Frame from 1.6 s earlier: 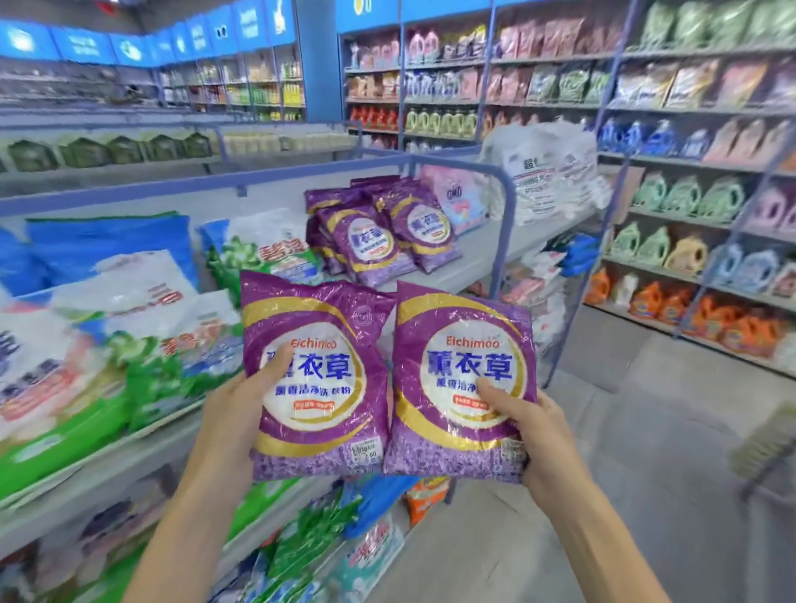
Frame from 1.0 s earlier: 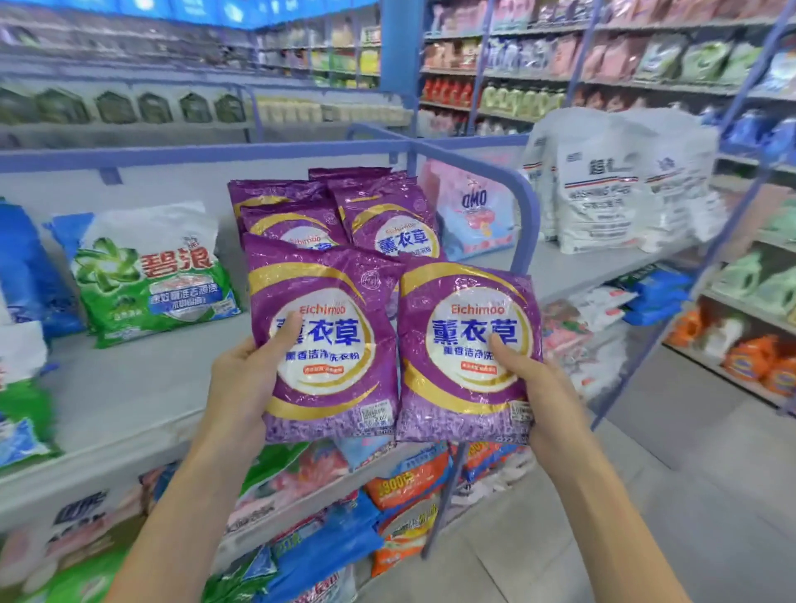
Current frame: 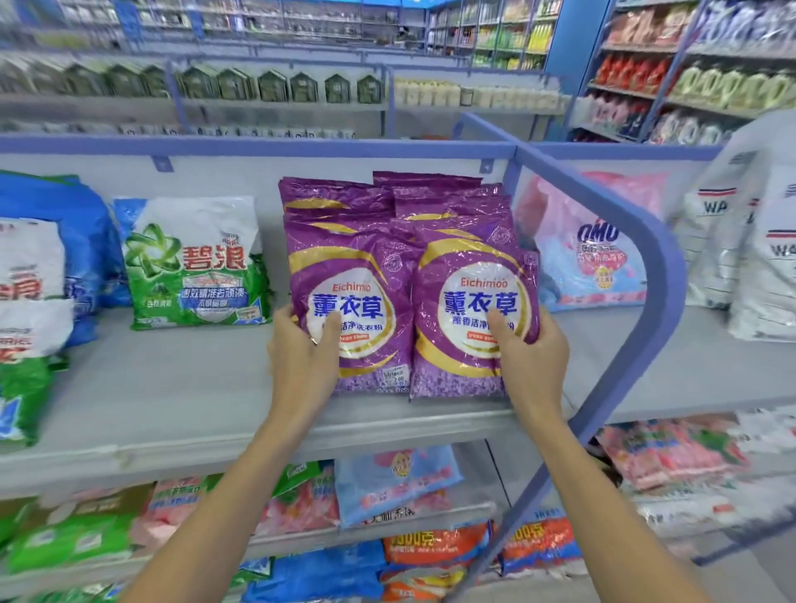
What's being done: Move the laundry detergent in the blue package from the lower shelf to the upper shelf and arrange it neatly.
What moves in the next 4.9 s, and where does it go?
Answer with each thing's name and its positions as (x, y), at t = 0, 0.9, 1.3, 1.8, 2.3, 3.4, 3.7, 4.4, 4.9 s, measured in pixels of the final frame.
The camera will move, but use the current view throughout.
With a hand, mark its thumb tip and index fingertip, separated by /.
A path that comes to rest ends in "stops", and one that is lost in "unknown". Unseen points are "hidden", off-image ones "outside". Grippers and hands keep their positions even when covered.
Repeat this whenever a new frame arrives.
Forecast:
left hand: (346, 309)/(309, 303) (414, 364)/(338, 284) (407, 368)/(339, 289) (344, 405)/(312, 361) (94, 563)/(58, 508) outside outside outside outside
right hand: (493, 310)/(500, 305) (406, 381)/(484, 292) (410, 378)/(490, 295) (426, 400)/(461, 348) (184, 555)/(245, 465) outside outside outside outside

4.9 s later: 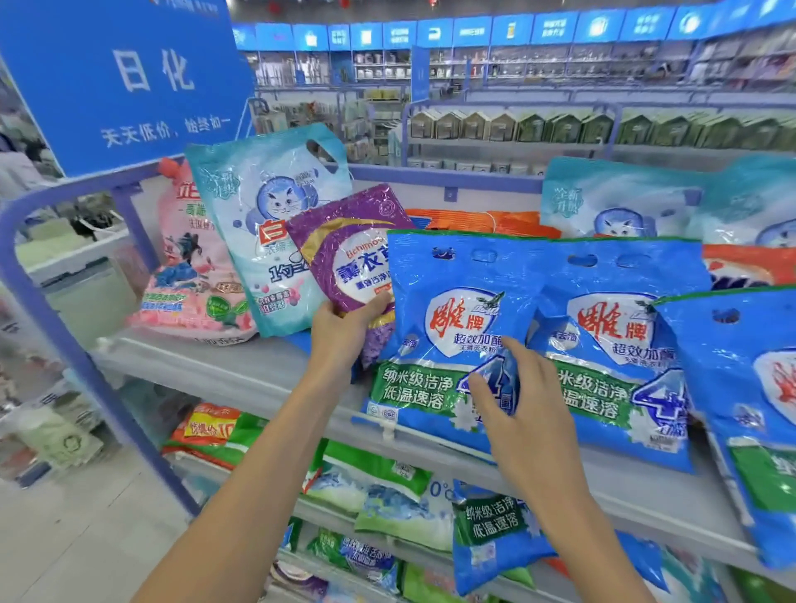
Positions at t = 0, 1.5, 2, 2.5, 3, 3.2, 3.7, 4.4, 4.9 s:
purple Eichimoo lavender detergent bag: (352, 267) (486, 394) outside outside outside outside outside outside outside
blue Diao detergent bag: (458, 338) (792, 513) hidden hidden hidden hidden outside hidden hidden
left hand: (389, 295)/(364, 296) (473, 433)/(452, 392) outside outside outside unknown
right hand: (474, 376)/(502, 339) outside unknown

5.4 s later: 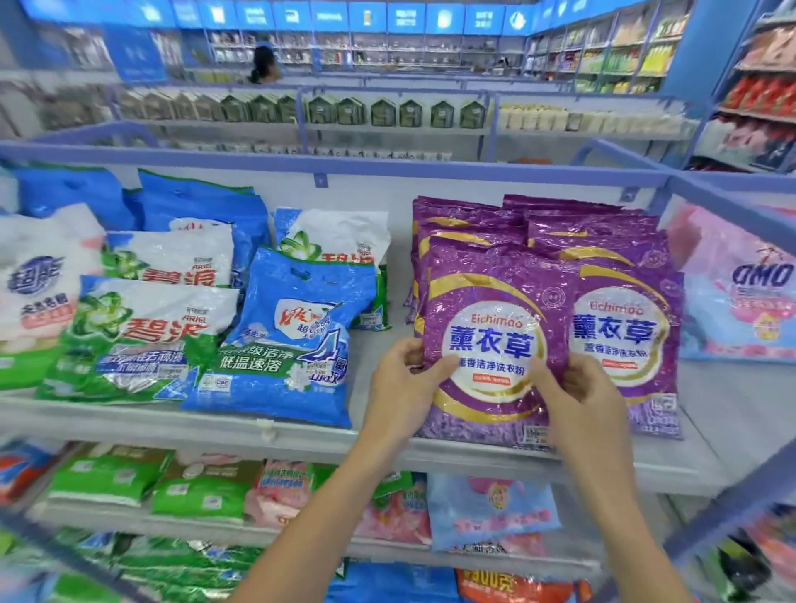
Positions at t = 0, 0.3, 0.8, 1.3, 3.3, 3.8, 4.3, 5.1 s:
blue Diao detergent bag: (294, 338) (294, 338) (294, 338) (273, 334) hidden hidden hidden outside
white, pink and green Chaoneng soap powder bag: (37, 296) (37, 296) (37, 296) (37, 296) hidden hidden hidden outside
left hand: (456, 356)/(446, 349) (450, 355)/(435, 339) (356, 350)/(349, 328) (245, 312)/(219, 311) unknown
right hand: (535, 355)/(540, 369) (550, 337)/(546, 371) (460, 365)/(468, 331) (307, 315)/(320, 325) unknown

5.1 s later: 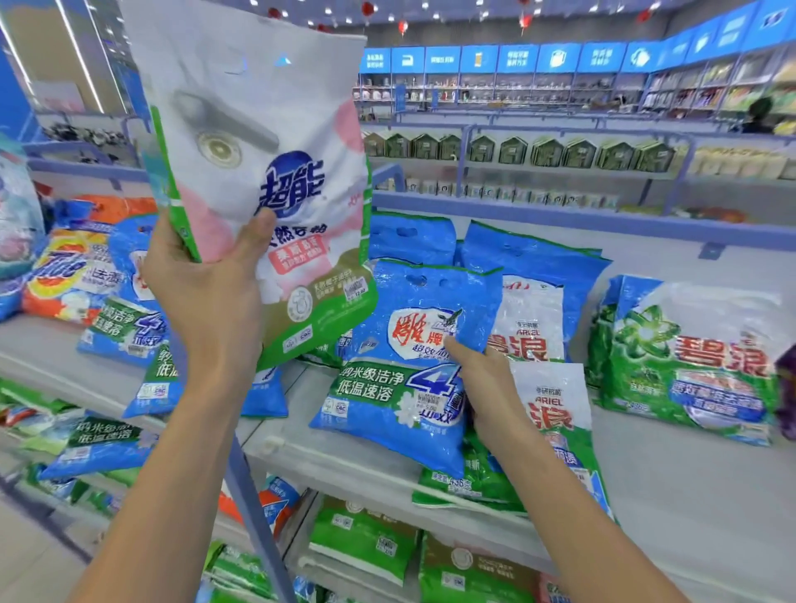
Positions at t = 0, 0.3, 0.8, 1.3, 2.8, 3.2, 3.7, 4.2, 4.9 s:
blue Diao detergent bag: (410, 361) (502, 379) (502, 379) (502, 379) (502, 379) (502, 379) (502, 379) (502, 379) (414, 347)
white, pink and green Chaoneng soap powder bag: (267, 187) (305, 208) (399, 291) (526, 343) (600, 421) (662, 398) (663, 411) (565, 354) (525, 462)
green and white Ariel detergent bag: (547, 441) (547, 441) (579, 432) (750, 382) (765, 414) stops
green and white Ariel detergent bag: (529, 323) (529, 323) (529, 323) (529, 323) (529, 323) (494, 353) (510, 379) (408, 359) (323, 355)
left hand: (272, 211)/(229, 198) (304, 240)/(273, 222) (366, 281)/(364, 277) (482, 326)/(480, 323) (513, 395)/(510, 377) (483, 377)/(441, 350) (512, 381)/(495, 367) (389, 346)/(383, 343) (284, 353)/(277, 343)
right hand: (441, 341)/(439, 336) (536, 385)/(560, 370) (611, 434)/(607, 417) (779, 398)/(788, 382) (617, 454)/(633, 410) (689, 456)/(709, 388) (693, 454)/(707, 399) (586, 397)/(612, 345) (406, 362)/(408, 366)

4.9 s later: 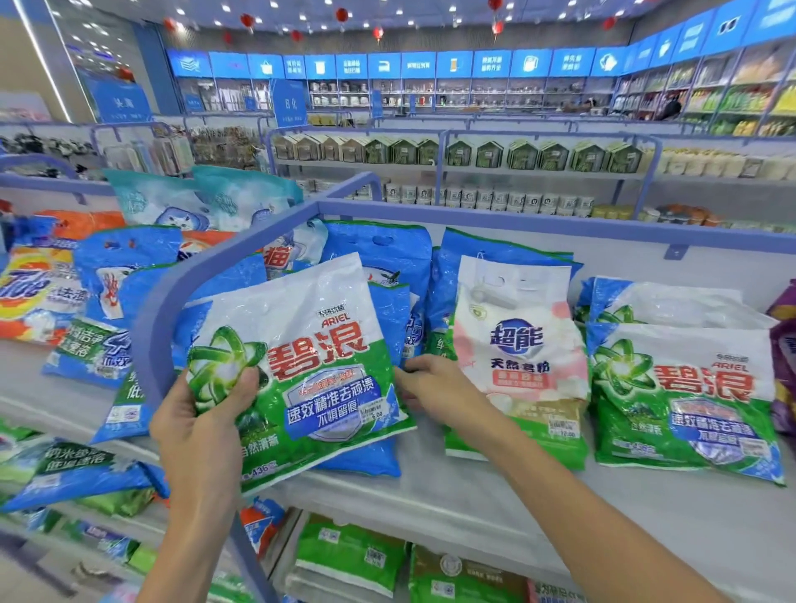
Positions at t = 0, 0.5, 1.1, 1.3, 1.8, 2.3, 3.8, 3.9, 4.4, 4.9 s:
blue Diao detergent bag: (388, 361) (386, 342) (534, 373) (535, 372) (544, 361) stops
green and white Ariel detergent bag: (298, 370) (290, 400) (316, 417) (316, 423) (252, 398) (169, 415) (630, 440) (673, 460) (772, 457) (771, 468)
green and white Ariel detergent bag: (392, 321) (392, 321) (392, 321) (392, 321) (387, 340) (348, 340) (759, 436) outside (751, 396) (708, 356)
left hand: (257, 370)/(250, 361) (236, 401)/(227, 386) (261, 422)/(247, 400) (265, 428)/(249, 404) (189, 414)/(165, 385) (98, 435)/(67, 408) (606, 435)/(548, 387) (629, 445)/(570, 395) (778, 443)/(653, 383) (760, 562)/(648, 397)
right hand: (385, 372)/(387, 376) (394, 348)/(400, 351) (589, 348)/(588, 369) (587, 358)/(589, 367) (404, 345)/(412, 347) (340, 359)/(360, 348) (757, 451)/(761, 433) (794, 450)/outside outside outside

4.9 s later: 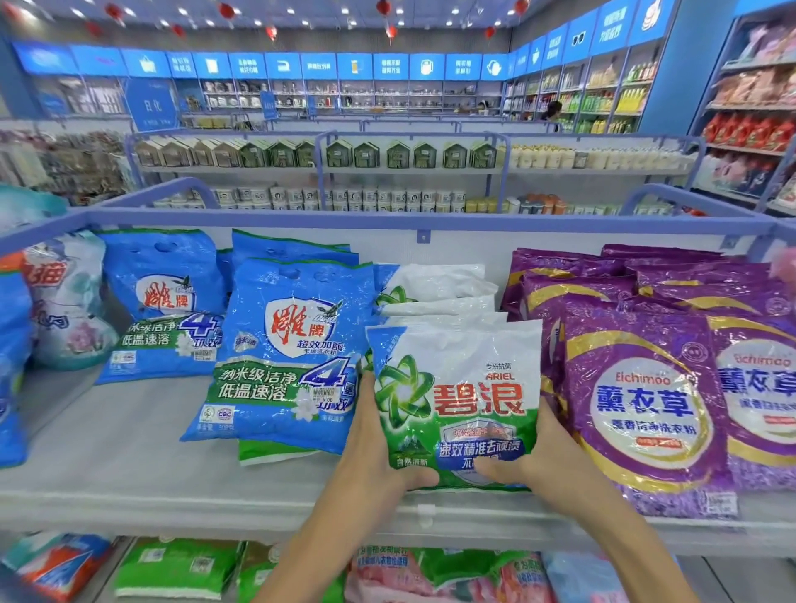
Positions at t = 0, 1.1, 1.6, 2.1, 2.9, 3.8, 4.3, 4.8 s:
blue Diao detergent bag: (289, 352) (277, 352) (196, 334) (150, 318) (140, 317) stops
white, pink and green Chaoneng soap powder bag: (274, 451) (274, 451) (274, 451) (274, 451) (284, 359) (141, 389) (158, 483) (164, 431)
left hand: (445, 481)/(372, 363) (267, 357)/(242, 363) (157, 355)/(148, 336) (86, 292)/(106, 319) (276, 373)/(241, 363) (44, 312)/(149, 332) outside/(150, 548) (48, 592)/(119, 454)
right hand: (473, 472)/(501, 402) (401, 436)/(418, 384) (209, 387)/(224, 373) (177, 328)/(188, 322) (276, 346)/(322, 343) (198, 278)/(220, 285) (217, 300)/(225, 318) (162, 415)/(189, 388)

